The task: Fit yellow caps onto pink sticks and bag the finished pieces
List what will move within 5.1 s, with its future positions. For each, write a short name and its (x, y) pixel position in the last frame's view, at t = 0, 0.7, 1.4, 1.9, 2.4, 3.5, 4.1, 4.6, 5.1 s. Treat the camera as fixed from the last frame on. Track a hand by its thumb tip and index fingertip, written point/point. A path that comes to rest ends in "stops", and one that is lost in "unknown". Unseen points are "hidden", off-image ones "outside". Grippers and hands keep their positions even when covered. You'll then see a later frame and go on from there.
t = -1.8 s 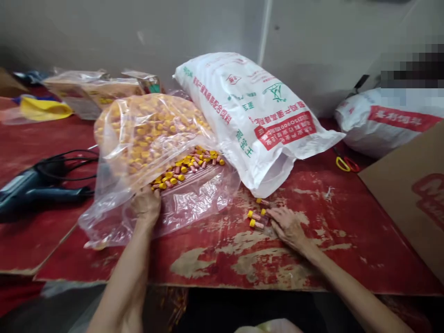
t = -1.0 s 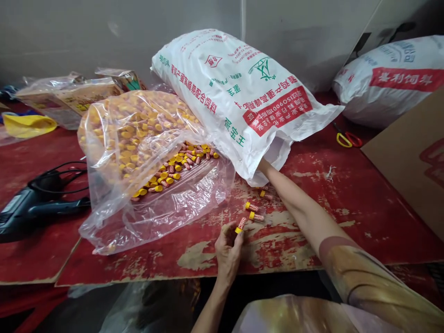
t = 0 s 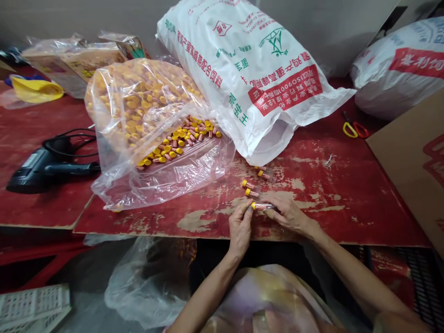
pink stick with yellow cap: (259, 205) (260, 188) (262, 174) stops
pink stick with yellow cap: hidden hidden hidden (198, 178) (224, 197) (280, 209) (271, 166) stops
pink stick with yellow cap: hidden hidden hidden hidden hidden hidden hidden (194, 166) (225, 187)
left hand: (252, 207)/(254, 201) (209, 185)/(214, 180) (167, 149)/(163, 155) (198, 177)/(191, 178) (222, 198)/(216, 195) (252, 211)/(260, 206) (163, 161)/(168, 164) (193, 169)/(190, 167) (224, 192)/(220, 188)
right hand: (266, 210)/(258, 204) (278, 207)/(286, 211) (277, 164)/(272, 159) unknown

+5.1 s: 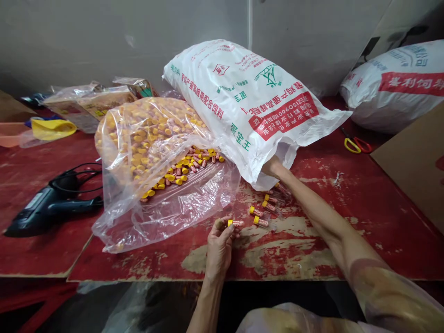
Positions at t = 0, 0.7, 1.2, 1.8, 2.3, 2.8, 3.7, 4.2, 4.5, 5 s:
pink stick with yellow cap: (235, 223) (285, 263) (293, 225) (299, 199) (288, 173) (292, 177) (310, 192) (310, 192) (310, 192) (320, 166)
pink stick with yellow cap: hidden hidden hidden hidden hidden (214, 218) (264, 232) (285, 248) hidden hidden
clear plastic tube: hidden hidden hidden hidden hidden hidden (281, 227) (290, 250) hidden hidden
left hand: (234, 226)/(229, 219) (275, 244)/(274, 233) (275, 249)/(283, 240) (184, 181)/(183, 181) (177, 189)/(178, 186) (211, 218)/(208, 219) (259, 235)/(254, 227) (281, 254)/(284, 242) (279, 248)/(280, 238) (259, 247)/(267, 240)
right hand: (253, 163)/(253, 160) (277, 235)/(273, 237) (299, 231)/(295, 228) (299, 196)/(296, 197) (283, 170)/(280, 169) unknown

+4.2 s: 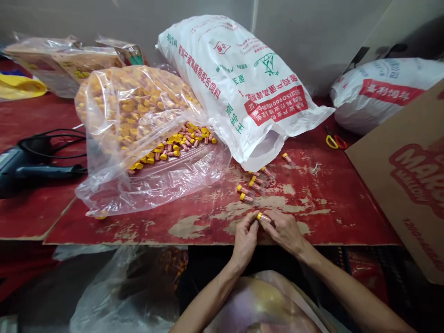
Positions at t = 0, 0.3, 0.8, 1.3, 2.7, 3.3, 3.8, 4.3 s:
pink stick with yellow cap: (288, 158) (288, 158) (300, 150) (285, 159) hidden hidden hidden hidden
bunch of capped pink sticks: hidden hidden hidden hidden (245, 180) (228, 199) (137, 306) (151, 302)
left hand: (260, 221)/(263, 212) (259, 217)/(261, 211) (242, 215)/(249, 210) (249, 199)/(251, 189) (249, 189)/(243, 186) (235, 217)/(227, 200) (144, 311)/(141, 296) (158, 289)/(153, 298)
right hand: (264, 218)/(262, 219) (283, 207)/(287, 213) (298, 156)/(300, 154) (284, 169)/(282, 162) (246, 184)/(243, 182) (229, 211)/(227, 201) (144, 305)/(139, 303) (141, 309)/(144, 305)

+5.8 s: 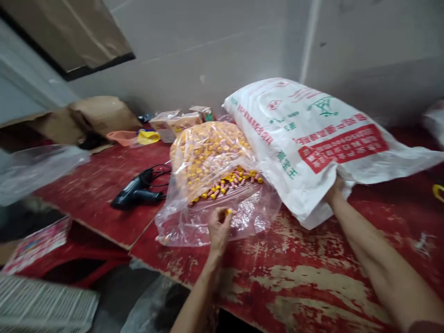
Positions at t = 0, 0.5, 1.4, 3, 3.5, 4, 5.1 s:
pink stick with yellow cap: (229, 212) (236, 240) (313, 288) (303, 247) stops
clear plastic tube: hidden hidden (353, 327) (323, 262) (323, 262) (323, 262) hidden
left hand: (230, 212)/(229, 211) (238, 240)/(235, 235) (314, 298)/(301, 282) (221, 197)/(220, 195) (269, 265)/(272, 260) (268, 265)/(271, 258) (293, 290)/(302, 275)

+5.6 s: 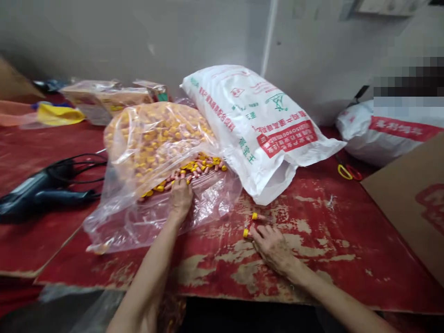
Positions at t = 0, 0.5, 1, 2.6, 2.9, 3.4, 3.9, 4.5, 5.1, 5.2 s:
pink stick with yellow cap: hidden (202, 193) (242, 235) hidden (274, 232) hidden hidden hidden hidden hidden
pink stick with yellow cap: hidden hidden hidden hidden hidden (182, 187) (223, 225) (257, 242) (254, 250) (255, 252)
clear plastic tube: hidden hidden hidden hidden hidden hidden hidden (275, 247) (287, 237) (286, 240)
left hand: (191, 184)/(192, 181) (204, 195)/(201, 193) (240, 239)/(236, 232) (219, 224)/(224, 217) (178, 190)/(179, 185) (187, 191)/(183, 189) (226, 225)/(220, 218) (259, 241)/(253, 232) (255, 254)/(248, 247) (256, 255)/(249, 247)
right hand: (256, 241)/(252, 231) (277, 163)/(278, 160) (280, 185)/(278, 180) (278, 241)/(281, 245) (273, 232)/(275, 235) (281, 170)/(278, 167) (277, 166)/(280, 162) (273, 253)/(267, 244) (286, 241)/(284, 228) (285, 243)/(286, 229)

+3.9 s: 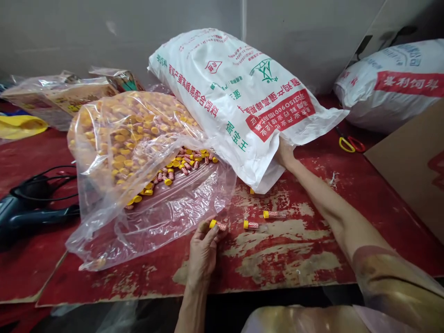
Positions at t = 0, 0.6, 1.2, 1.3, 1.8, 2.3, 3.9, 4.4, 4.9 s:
pink stick with yellow cap: (217, 225) (256, 239) (253, 249) (254, 251) (269, 255) (283, 249) hidden hidden hidden
pink stick with yellow cap: hidden hidden hidden hidden hidden hidden (244, 239) (260, 238) (266, 246)
clear plastic tube: hidden (275, 240) (287, 229) (287, 232) (277, 258) hidden hidden hidden hidden
clear plastic tube: hidden hidden hidden hidden hidden hidden hidden (281, 225) (287, 245)
left hand: (220, 226)/(214, 217) (257, 240)/(250, 228) (254, 255)/(246, 245) (255, 256)/(248, 245) (266, 259)/(266, 245) (247, 242)/(254, 232) (242, 244)/(238, 237) (259, 245)/(251, 233) (263, 254)/(257, 246)
right hand: (271, 149)/(274, 144) (274, 247)/(267, 238) (287, 234)/(284, 219) (286, 237)/(286, 220) (271, 261)/(263, 253) (282, 245)/(287, 250) unknown

